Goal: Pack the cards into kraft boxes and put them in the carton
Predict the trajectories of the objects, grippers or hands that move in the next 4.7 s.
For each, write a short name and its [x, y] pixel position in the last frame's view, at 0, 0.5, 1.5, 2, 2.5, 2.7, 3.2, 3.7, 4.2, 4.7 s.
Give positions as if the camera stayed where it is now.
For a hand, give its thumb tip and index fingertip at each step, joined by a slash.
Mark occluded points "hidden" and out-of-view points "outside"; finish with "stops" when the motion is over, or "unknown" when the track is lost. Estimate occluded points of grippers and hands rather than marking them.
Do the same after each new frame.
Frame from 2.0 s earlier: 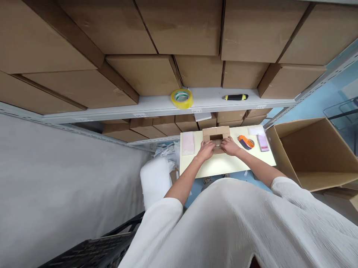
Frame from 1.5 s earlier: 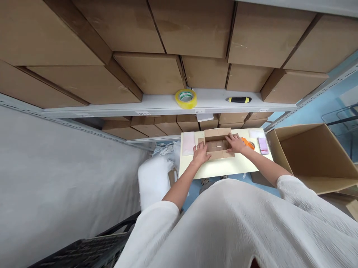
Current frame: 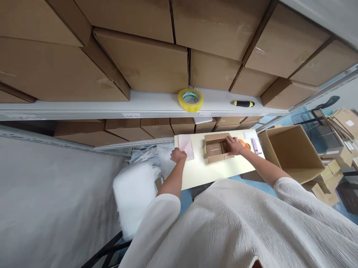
pink card pack: [186, 147] [186, 145] [223, 148] [222, 149] [222, 149] [222, 149] hidden hidden hidden hidden
left hand: [184, 151]/[181, 150] [185, 151]/[181, 148] [213, 146]/[216, 142] [200, 151]/[201, 146] [205, 163]/[207, 151] [208, 162]/[207, 152] [207, 150]/[202, 145] [211, 153]/[209, 145] [217, 159]/[217, 152] [217, 159]/[216, 152]
right hand: [228, 156]/[224, 137] [227, 155]/[224, 137] [228, 154]/[229, 137] [238, 139]/[236, 137] [230, 145]/[230, 138] [230, 146]/[227, 137] [231, 142]/[230, 142] [228, 151]/[226, 145] [242, 149]/[243, 146] [241, 149]/[241, 150]

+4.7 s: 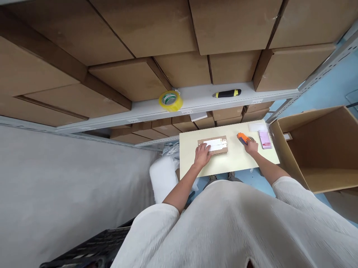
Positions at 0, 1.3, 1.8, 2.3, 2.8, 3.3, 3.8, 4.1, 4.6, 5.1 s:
orange and blue tape dispenser: [244, 139] [211, 137] [219, 139] [220, 140] [220, 140] [215, 141] [210, 143] [208, 145] [215, 142] [214, 142]
left hand: [211, 154]/[211, 147] [210, 153]/[211, 146] [210, 153]/[211, 146] [206, 140]/[208, 138] [213, 138]/[210, 135] [206, 140]/[202, 136] [201, 142]/[196, 140] [197, 143]/[191, 142] [188, 146]/[182, 145] [192, 148]/[187, 147]
right hand: [243, 143]/[244, 144] [218, 143]/[222, 137] [225, 147]/[226, 136] [226, 147]/[225, 139] [225, 147]/[225, 140] [225, 147]/[222, 141] [224, 148]/[218, 142] [223, 147]/[217, 142] [228, 144]/[223, 140] [226, 144]/[222, 140]

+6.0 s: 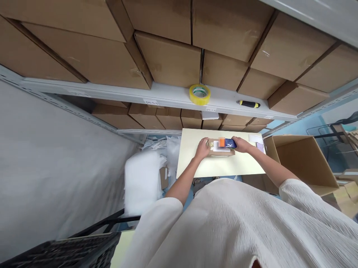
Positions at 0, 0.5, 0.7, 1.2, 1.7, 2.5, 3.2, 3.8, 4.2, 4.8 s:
orange and blue tape dispenser: [228, 143] [228, 144] [236, 145] [250, 147] [244, 148] [235, 146] [248, 140] [225, 101] stops
left hand: [210, 148]/[210, 139] [215, 155]/[215, 138] [215, 155]/[215, 139] [215, 155]/[214, 140] [214, 155]/[213, 139] [213, 156]/[214, 140] [214, 156]/[215, 139] [215, 156]/[215, 139] [215, 156]/[215, 140] [216, 160]/[219, 146]
right hand: [235, 148]/[232, 142] [235, 149]/[233, 144] [244, 149]/[241, 144] [259, 151]/[255, 147] [252, 152]/[248, 147] [236, 151]/[235, 147] [252, 140]/[251, 144] [230, 105]/[228, 100] [229, 124]/[226, 117] [222, 158]/[225, 147]

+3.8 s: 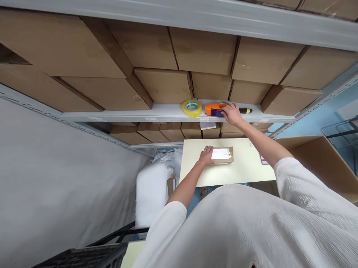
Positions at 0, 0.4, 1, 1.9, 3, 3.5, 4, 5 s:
left hand: [214, 164]/[214, 147] [215, 164]/[214, 148] [215, 168]/[217, 154] [242, 156]/[242, 150] [249, 154]/[247, 150] [252, 148]/[251, 146] [260, 145]/[259, 144] [251, 143]/[250, 141]
right hand: [221, 113]/[220, 110] [222, 132]/[219, 125] [222, 165]/[224, 155] [250, 156]/[250, 152] [249, 145]/[251, 144] [255, 142]/[255, 143] [263, 145]/[263, 146] [272, 149]/[269, 146]

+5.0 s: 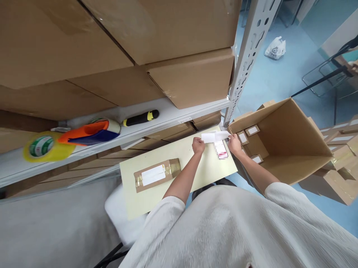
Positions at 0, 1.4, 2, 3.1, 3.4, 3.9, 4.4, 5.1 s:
small kraft box: [156, 175] [156, 175] [156, 175] [156, 175] [159, 177] [160, 175] [160, 175] [166, 171]
white adhesive label: [210, 138] [195, 142] [162, 169] [147, 182] [147, 183] [149, 182] [149, 182] [157, 178]
left hand: [202, 142]/[201, 140] [193, 144]/[189, 139] [156, 170]/[150, 163] [144, 183]/[138, 178] [146, 184]/[141, 178] [147, 184]/[146, 176] [153, 191]/[153, 177] [158, 189]/[153, 169]
right hand: [230, 140]/[227, 137] [209, 148]/[207, 143] [176, 162]/[177, 161] [165, 175]/[165, 167] [166, 175]/[166, 168] [168, 173]/[166, 169] [159, 185]/[159, 173] [172, 184]/[166, 164]

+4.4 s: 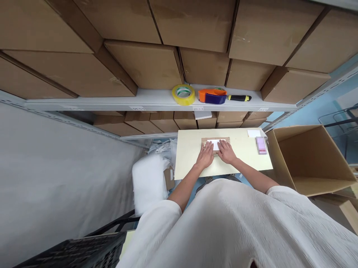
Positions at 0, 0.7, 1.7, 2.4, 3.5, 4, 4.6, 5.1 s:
small kraft box: [216, 146] [217, 146] [251, 156] [314, 163] [288, 157] [274, 161] [266, 160] [266, 161]
white adhesive label: [216, 144] [217, 145] [252, 156] [318, 164] [291, 156] [276, 160] [267, 159] [267, 160]
left hand: [211, 155]/[214, 144] [211, 156]/[212, 139] [240, 162]/[252, 145] [299, 162]/[312, 152] [287, 152]/[287, 149] [271, 156]/[269, 152] [261, 159]/[260, 157] [261, 160]/[260, 159]
right hand: [218, 151]/[217, 143] [221, 157]/[221, 139] [258, 168]/[260, 149] [314, 179]/[327, 168] [290, 166]/[296, 160] [275, 167]/[280, 164] [268, 166]/[271, 163] [267, 165]/[270, 163]

